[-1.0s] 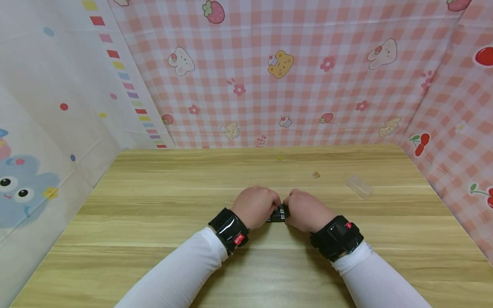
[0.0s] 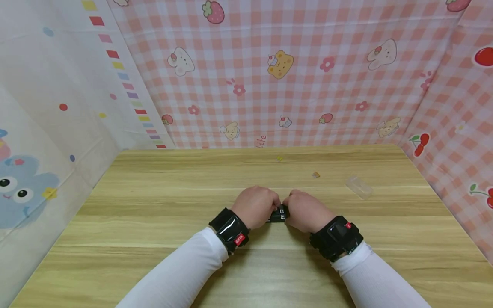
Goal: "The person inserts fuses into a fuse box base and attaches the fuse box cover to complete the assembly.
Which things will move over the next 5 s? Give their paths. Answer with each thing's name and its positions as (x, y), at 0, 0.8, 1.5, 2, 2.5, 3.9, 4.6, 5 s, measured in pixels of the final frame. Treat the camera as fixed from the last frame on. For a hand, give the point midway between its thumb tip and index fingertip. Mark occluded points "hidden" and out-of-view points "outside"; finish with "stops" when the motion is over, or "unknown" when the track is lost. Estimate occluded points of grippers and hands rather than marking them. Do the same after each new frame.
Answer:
left hand: (275, 205) (275, 205) (270, 199) (257, 209) (253, 213) stops

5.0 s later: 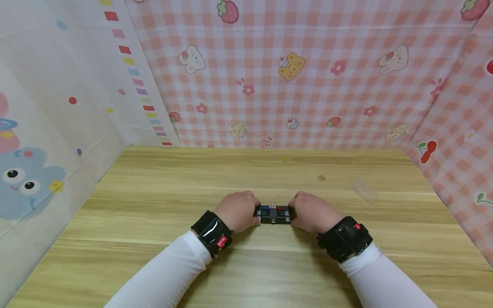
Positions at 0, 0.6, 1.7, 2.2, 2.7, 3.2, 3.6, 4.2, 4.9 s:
right hand: (290, 217) (287, 196) (286, 161) stops

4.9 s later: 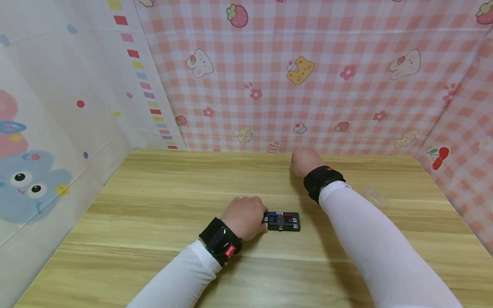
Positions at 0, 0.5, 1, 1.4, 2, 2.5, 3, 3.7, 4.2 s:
yellow blade fuse: hidden hidden (293, 166) (293, 167) (289, 175) (287, 188) (285, 197) (283, 204) (279, 211)
right hand: (292, 165) (291, 163) (290, 166) (290, 168) (287, 175) (286, 188) (284, 196) (282, 204) (277, 210)

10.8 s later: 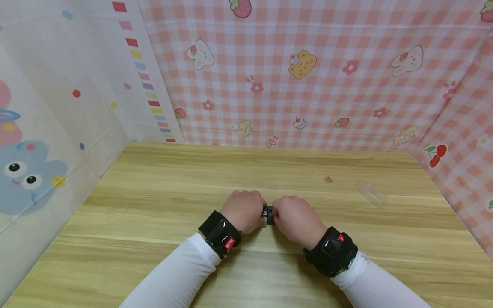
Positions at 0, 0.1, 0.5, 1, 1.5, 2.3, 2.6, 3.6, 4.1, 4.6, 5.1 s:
right hand: (273, 216) (273, 216) (273, 216) (273, 216) (273, 216) (273, 216) (272, 217) (285, 207) (299, 192) (319, 172) (325, 174)

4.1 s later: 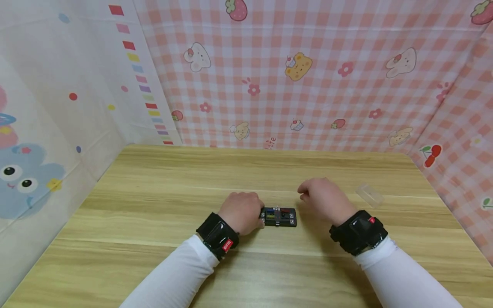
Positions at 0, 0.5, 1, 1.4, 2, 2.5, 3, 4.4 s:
right hand: (297, 193) (316, 173) (322, 174) (323, 178) (324, 178) (325, 177) (324, 177) (316, 176)

